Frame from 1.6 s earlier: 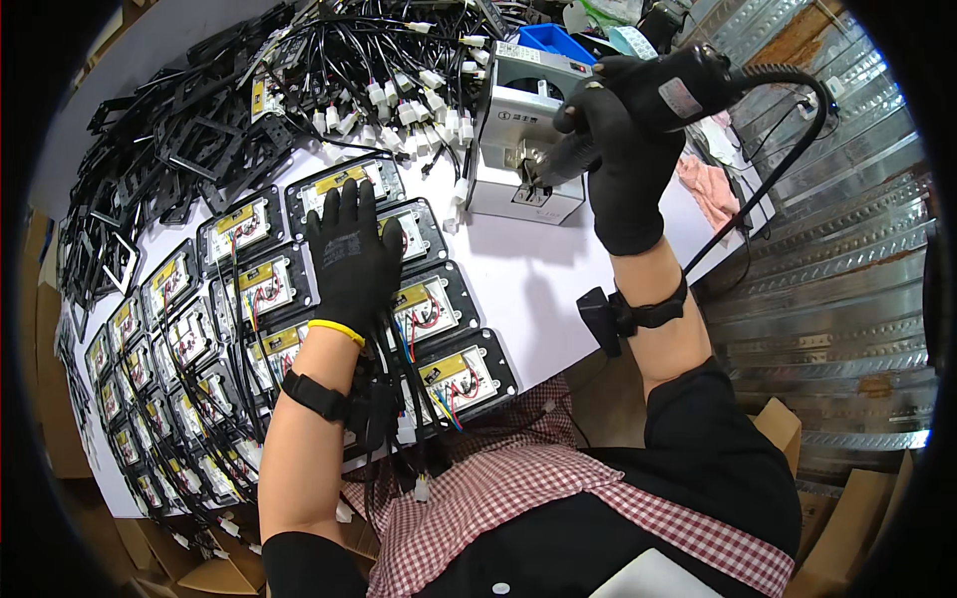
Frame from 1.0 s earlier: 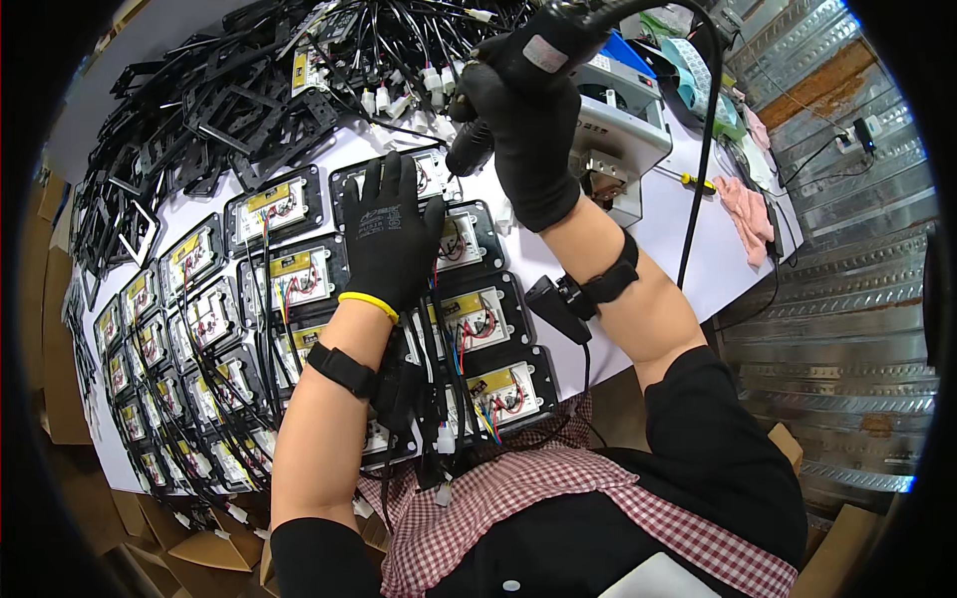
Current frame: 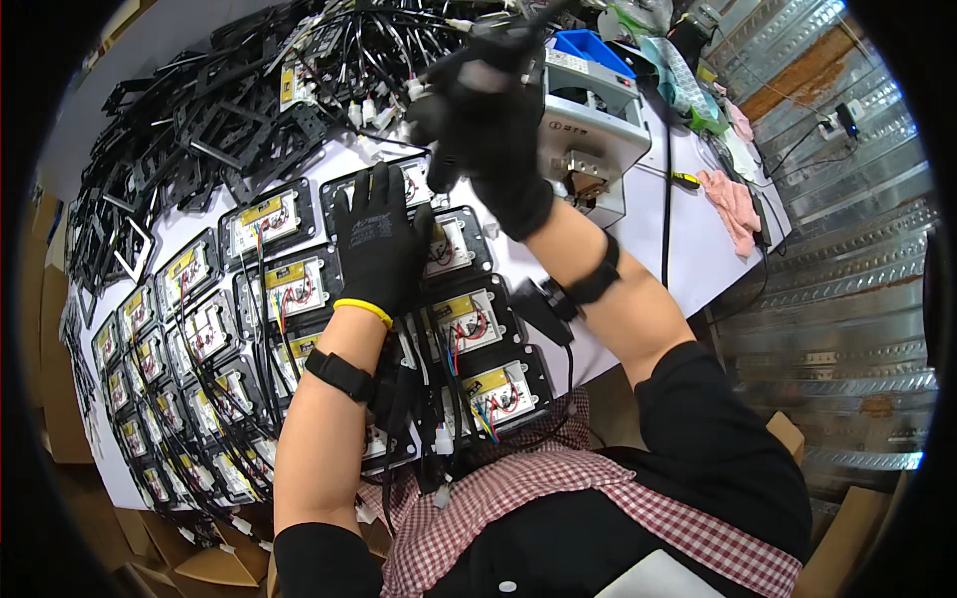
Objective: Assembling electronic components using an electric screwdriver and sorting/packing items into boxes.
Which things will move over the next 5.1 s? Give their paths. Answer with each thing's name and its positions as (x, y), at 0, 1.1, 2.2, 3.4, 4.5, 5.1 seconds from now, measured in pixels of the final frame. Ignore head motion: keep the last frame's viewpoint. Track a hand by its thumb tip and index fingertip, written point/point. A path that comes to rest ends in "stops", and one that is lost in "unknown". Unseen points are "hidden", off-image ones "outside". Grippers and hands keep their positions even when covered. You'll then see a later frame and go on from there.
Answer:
black corded electric screwdriver: (476, 97) (468, 61) (468, 66) (692, 147) (704, 181) (722, 216)
left hand: (429, 210)/(395, 169) (434, 207)/(397, 169) (432, 209)/(396, 171) (422, 209)/(391, 167) (442, 227)/(403, 180) (441, 229)/(404, 181)
right hand: (438, 102)/(448, 72) (426, 62)/(433, 48) (422, 67)/(430, 53) (661, 117)/(666, 98) (691, 153)/(698, 134) (701, 182)/(719, 160)

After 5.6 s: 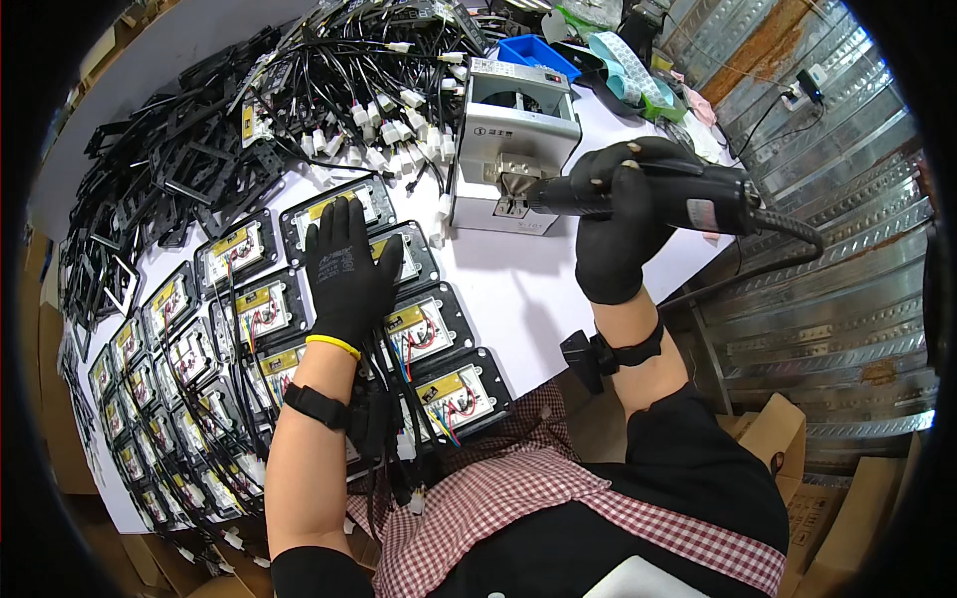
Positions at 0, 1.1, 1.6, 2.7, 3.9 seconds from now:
black corded electric screwdriver: (643, 194) (662, 62) (632, 136) (476, 107) (271, 159)
right hand: (617, 167)/(636, 141) (649, 43)/(655, 42) (585, 112)/(597, 92) (441, 79)/(442, 80) (239, 185)/(241, 152)

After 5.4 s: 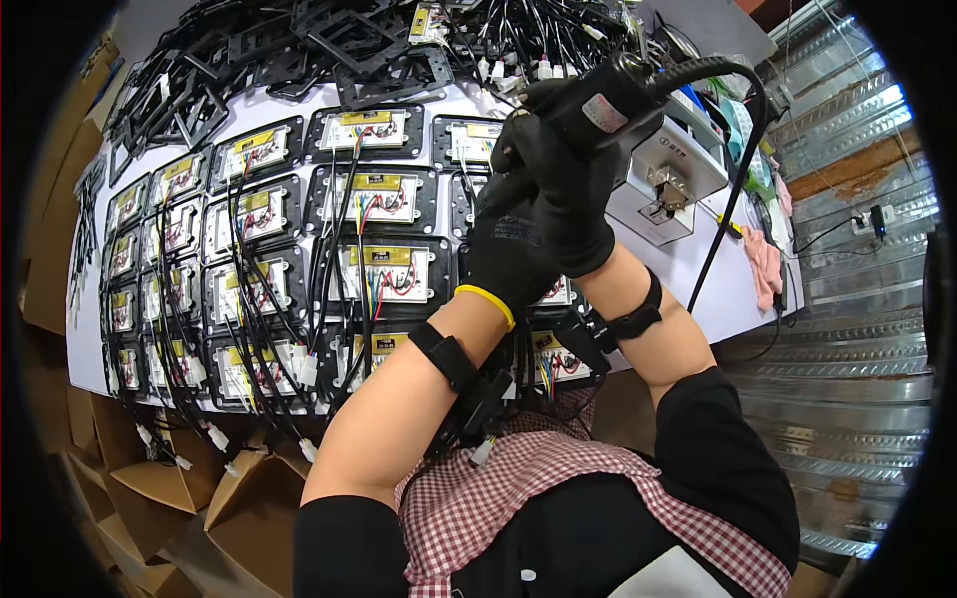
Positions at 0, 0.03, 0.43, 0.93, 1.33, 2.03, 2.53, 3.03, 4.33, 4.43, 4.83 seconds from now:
black corded electric screwdriver: (571, 132) (570, 131) (546, 122) (770, 206) (758, 197) (708, 232) (628, 237) (605, 240) (770, 250) (759, 293) (689, 350)
left hand: (546, 268)/(541, 250) (545, 276)/(540, 251) (561, 246)/(554, 220) (558, 241)/(534, 180) (565, 265)/(549, 194) (571, 319)/(554, 253) (594, 325)/(583, 273) (583, 324)/(587, 300) (600, 378)/(593, 307) (610, 390)/(606, 325) (600, 405)/(602, 359)
right hand: (516, 122)/(527, 95) (517, 123)/(527, 96) (491, 126)/(502, 108) (750, 167)/(757, 146) (739, 168)/(748, 155) (731, 198)/(714, 172) (582, 229)/(591, 177) (543, 243)/(562, 195) (774, 229)/(756, 221) (793, 274)/(775, 253) (696, 342)/(679, 296)

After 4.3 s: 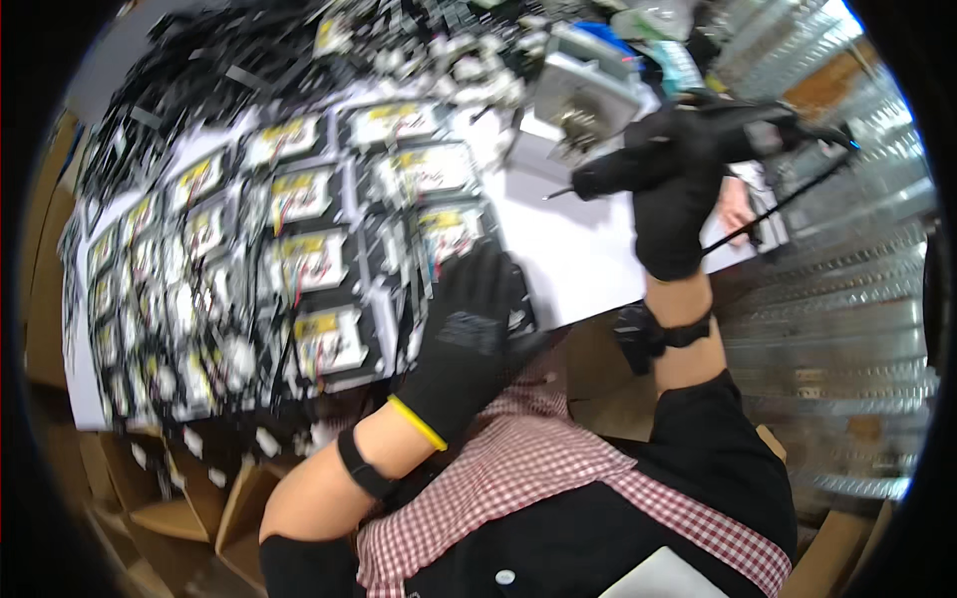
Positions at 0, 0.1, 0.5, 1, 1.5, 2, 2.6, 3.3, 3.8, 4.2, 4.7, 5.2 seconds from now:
black corded electric screwdriver: (688, 149) (668, 190) (546, 257) (550, 243) (522, 248) (496, 257) (493, 285) (623, 278) (671, 191) (716, 55) (706, 31) (731, 89)
left hand: (537, 336)/(510, 259) (553, 348)/(529, 276) (542, 365)/(533, 314) (418, 356)/(414, 331) (401, 343)/(408, 305) (417, 357)/(410, 297) (418, 353)/(412, 294) (421, 206)/(389, 180) (504, 334)/(499, 262) (527, 318)/(511, 233) (245, 417)/(223, 360) (291, 172)/(282, 134)
right hand: (685, 124)/(661, 122) (705, 155)/(673, 137) (546, 243)/(516, 197) (569, 227)/(533, 175) (480, 246)/(462, 206) (444, 269)/(435, 226) (416, 351)/(393, 322) (595, 306)/(585, 271) (662, 169)/(655, 153) (696, 11)/(681, 13) outside (725, 61)/(729, 62)

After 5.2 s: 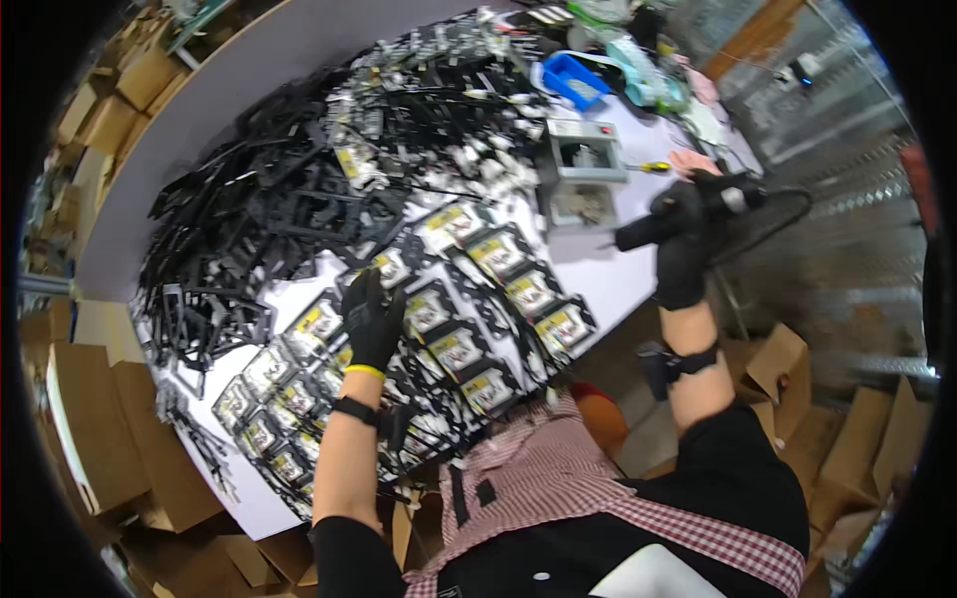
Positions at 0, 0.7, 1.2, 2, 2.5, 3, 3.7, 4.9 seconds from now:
black corded electric screwdriver: (688, 214) (685, 199) (662, 204) (650, 224) (485, 219) (463, 217) (429, 204) (427, 212)
black rectangular plastic frame: hidden (308, 169) (319, 183) (286, 215) stops
left hand: (404, 295)/(379, 269) (366, 192)/(352, 177) (348, 227)/(354, 218) (431, 299)/(400, 261) (438, 295)/(406, 256) (421, 301)/(417, 279) (443, 298)/(412, 257) (405, 286)/(389, 253)
right hand: (685, 194)/(688, 182) (687, 176)/(677, 184) (645, 185)/(661, 178) (644, 205)/(652, 193) (489, 196)/(480, 180) (475, 184)/(465, 170) (403, 208)/(409, 184) (405, 212)/(411, 190)

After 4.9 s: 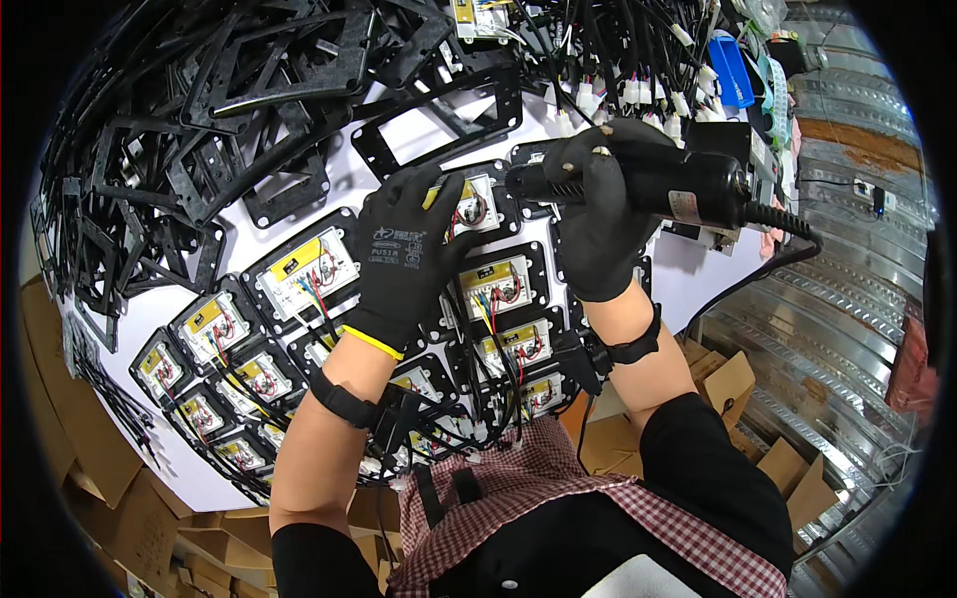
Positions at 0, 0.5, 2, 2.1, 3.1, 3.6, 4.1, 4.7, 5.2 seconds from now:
black corded electric screwdriver: (631, 182) (610, 164) (683, 267) (674, 263) (719, 310) (775, 294) (666, 314) (632, 293) (760, 336)
left hand: (466, 235)/(458, 178) (467, 235)/(463, 181) (464, 236)/(457, 180) (465, 236)/(458, 180) (455, 236)/(449, 182) (446, 238)/(438, 184) (503, 314)/(490, 255) (503, 313)/(490, 255) (389, 109)/(390, 79)
right hand: (582, 154)/(609, 122) (521, 156)/(528, 143) (650, 238)/(666, 212) (640, 230)/(655, 204) (692, 274)/(711, 260) (777, 276)/(776, 274) (631, 286)/(645, 266) (573, 276)/(601, 255) (760, 319)/(773, 307)

